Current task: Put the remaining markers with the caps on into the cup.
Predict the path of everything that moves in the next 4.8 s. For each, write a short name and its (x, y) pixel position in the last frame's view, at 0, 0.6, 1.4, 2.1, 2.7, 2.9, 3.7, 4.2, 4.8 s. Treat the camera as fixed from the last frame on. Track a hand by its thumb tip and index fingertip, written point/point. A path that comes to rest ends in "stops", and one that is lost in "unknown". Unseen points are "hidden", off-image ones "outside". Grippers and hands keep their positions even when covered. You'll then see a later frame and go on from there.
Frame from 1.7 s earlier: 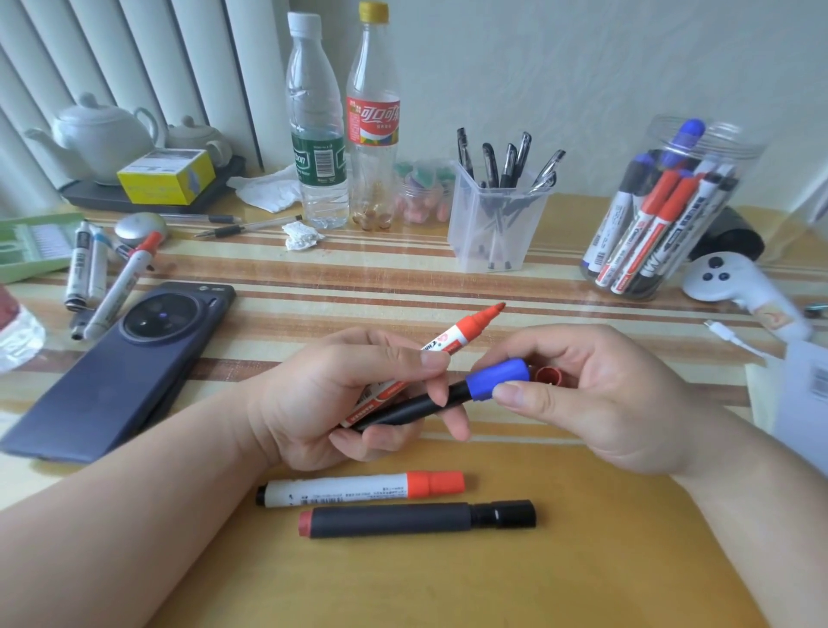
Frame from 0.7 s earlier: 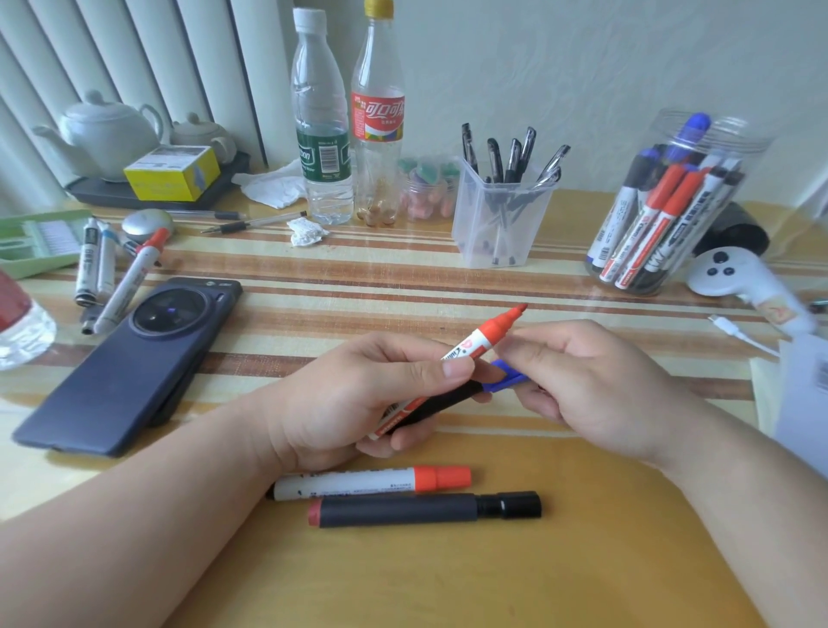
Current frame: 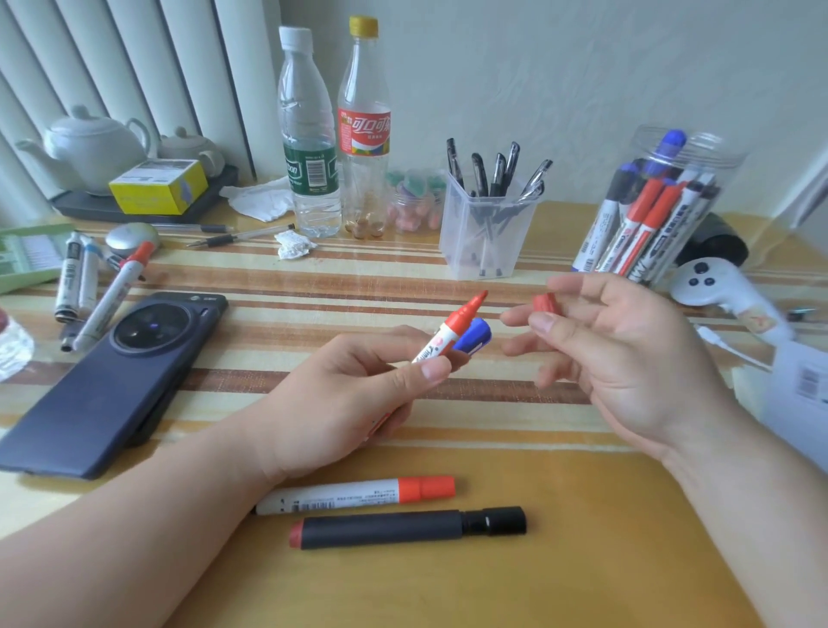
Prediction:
black marker with blue cap: (453, 350) (417, 399) (417, 397) (433, 326) (386, 382) (386, 378) (380, 384) (383, 386) (401, 328)
blue marker cap: (472, 337) (481, 362) (480, 360) (452, 302) (423, 269) (420, 270) (408, 275) (412, 275) (420, 275)
slim red and white marker: (431, 352) (455, 394) (451, 397) (413, 333) (403, 328) (399, 325) (397, 325) (400, 323) (382, 309)
red marker cap: (545, 308) (534, 346) (517, 368) (454, 270) (441, 261) (435, 256) (433, 258) (437, 256) (395, 239)
white marker with orange-red cap: (354, 495) (354, 495) (354, 495) (354, 495) (355, 475) (354, 466) (367, 477) (358, 488) (357, 451)
black marker with red end: (408, 527) (408, 527) (408, 527) (408, 527) (403, 486) (378, 481) (376, 457) (346, 474) (363, 483)
left hand: (446, 361)/(458, 376) (472, 423)/(471, 431) (470, 417)/(466, 428) (421, 334)/(437, 362) (414, 340)/(440, 343) (413, 335)/(438, 343) (416, 331)/(427, 341) (416, 332)/(432, 344) (403, 314)/(429, 337)
right hand: (532, 320)/(538, 290) (522, 353)/(513, 354) (509, 335)/(500, 383) (459, 545)/(454, 489) (442, 494)/(458, 447) (401, 483)/(410, 431) (407, 465)/(414, 450) (348, 455)/(370, 438) (360, 436)/(384, 421)

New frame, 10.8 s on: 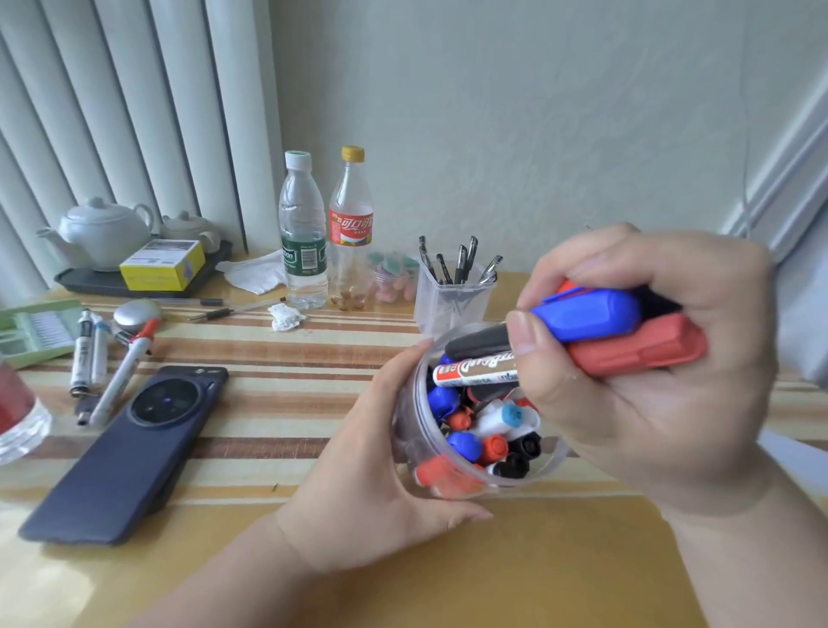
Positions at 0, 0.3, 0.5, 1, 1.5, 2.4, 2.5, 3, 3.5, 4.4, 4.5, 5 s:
black marker with blue cap: hidden hidden hidden (464, 353) (476, 324) (459, 315) (456, 315) (446, 315) (435, 343) hidden hidden hidden
blue marker cap: hidden hidden hidden (612, 272) (551, 241) (480, 251) (482, 258) (461, 266) (444, 309) hidden hidden hidden
slim red and white marker: hidden hidden hidden (522, 357) (525, 311) (428, 338) (425, 340) (502, 355) (502, 376) hidden hidden hidden
red marker cap: hidden hidden hidden (664, 302) (641, 240) (585, 209) (585, 210) (641, 243) (640, 251) hidden hidden hidden
white marker with orange-red cap: hidden hidden hidden (522, 334) (510, 323) (490, 306) (492, 310) (515, 305) (536, 302) hidden hidden hidden
black marker with red end: hidden hidden hidden (535, 377) (540, 345) (509, 334) (511, 342) (537, 377) (532, 383) hidden hidden hidden

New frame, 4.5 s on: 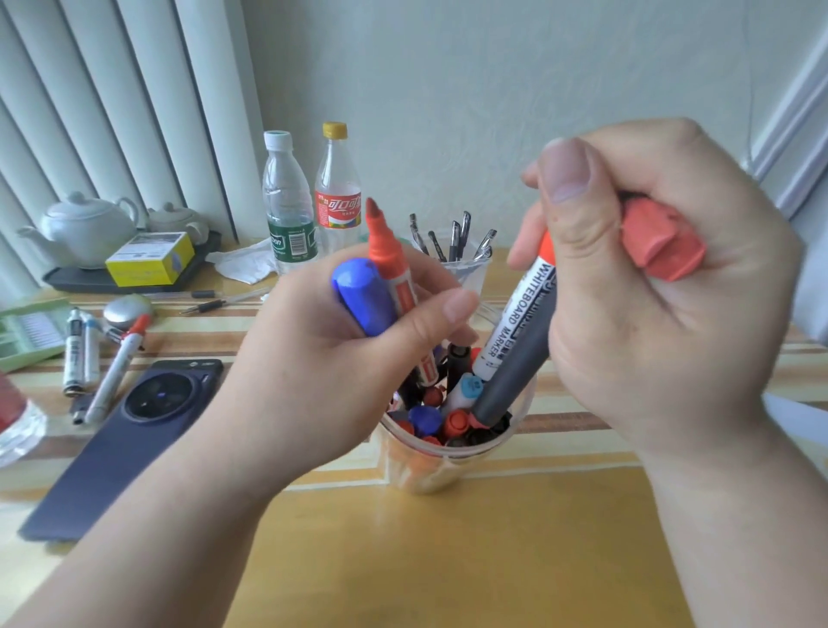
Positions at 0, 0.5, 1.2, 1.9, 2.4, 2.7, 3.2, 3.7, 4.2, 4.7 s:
black marker with blue cap: hidden hidden (385, 307) (385, 288) (397, 291) (400, 299) (407, 299) (419, 314) (405, 323) (412, 314)
blue marker cap: hidden hidden (384, 287) (389, 263) (401, 267) (402, 277) (397, 249) (405, 247) (385, 254) (401, 260)
slim red and white marker: hidden hidden (404, 276) (423, 298) (433, 304) (432, 293) (435, 303) (439, 291) (424, 290) (438, 302)
red marker cap: hidden hidden (631, 193) (614, 170) (621, 197) (701, 148) (729, 180) (558, 330) (524, 359) hidden
white marker with orange-red cap: hidden hidden (484, 254) (474, 213) (499, 220) (539, 196) (600, 251) (524, 400) (480, 425) (479, 433)
black marker with red end: hidden hidden (494, 290) (492, 247) (510, 246) (556, 217) (615, 264) (542, 407) (510, 428) (497, 422)

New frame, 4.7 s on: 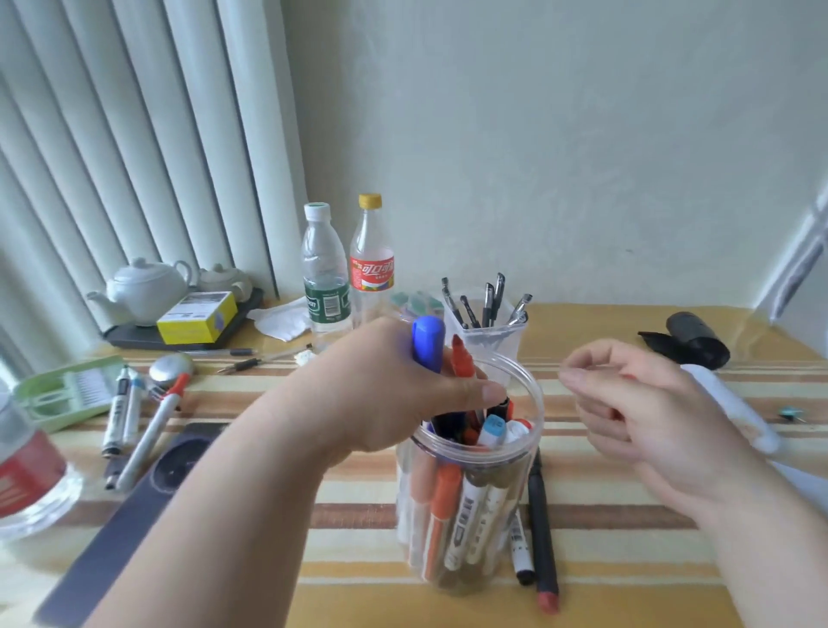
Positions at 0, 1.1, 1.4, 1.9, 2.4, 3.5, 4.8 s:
black marker with blue cap: (440, 401) (458, 418) (459, 417) (465, 408) (462, 415) (457, 421) (464, 410)
blue marker cap: (428, 343) (473, 354) (468, 358) (478, 349) (476, 353) (461, 371) (473, 363)
slim red and white marker: (467, 388) (498, 389) (497, 389) (505, 375) (500, 382) (486, 389) (493, 400)
red marker cap: hidden (503, 306) (533, 295) (590, 274) (515, 334) (491, 338) (496, 381)
left hand: (516, 390)/(466, 394) (506, 391)/(483, 406) (511, 399)/(476, 407) (524, 382)/(485, 398) (519, 386)/(482, 403) (500, 390)/(483, 393) (508, 362)/(455, 412)
right hand: (555, 382)/(564, 387) (456, 376)/(458, 372) (444, 389)/(430, 360) (598, 263)/(550, 266) (500, 336)/(492, 342) (474, 345)/(487, 359) (495, 338)/(475, 342)

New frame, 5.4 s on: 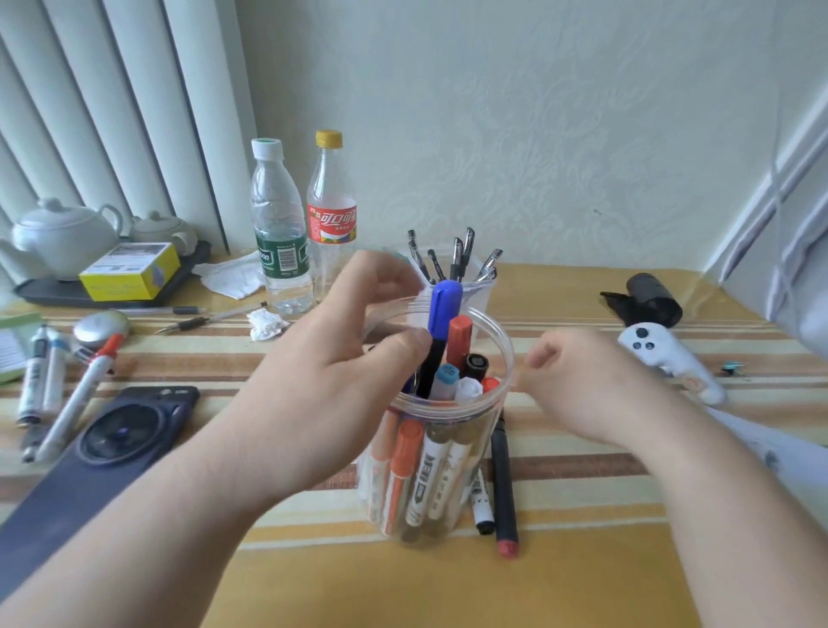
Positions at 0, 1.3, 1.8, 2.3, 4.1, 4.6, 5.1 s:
black marker with blue cap: (431, 363) hidden hidden (395, 392) (377, 387) (357, 347) hidden
blue marker cap: (444, 308) hidden hidden (398, 368) (380, 373) (358, 330) hidden
slim red and white marker: (454, 368) hidden hidden (435, 363) (410, 362) (382, 357) (382, 315)
red marker cap: (458, 339) hidden hidden (435, 332) (426, 340) (398, 333) (383, 295)
white marker with orange-red cap: (480, 492) (480, 492) (480, 492) (480, 492) (439, 279) (390, 301) (366, 275)
black marker with red end: (502, 477) hidden hidden (393, 393) (345, 342) (330, 331) (316, 321)
clear plastic jar of markers: (431, 431) hidden (413, 432) (399, 433) (408, 398) (388, 380) (363, 380)

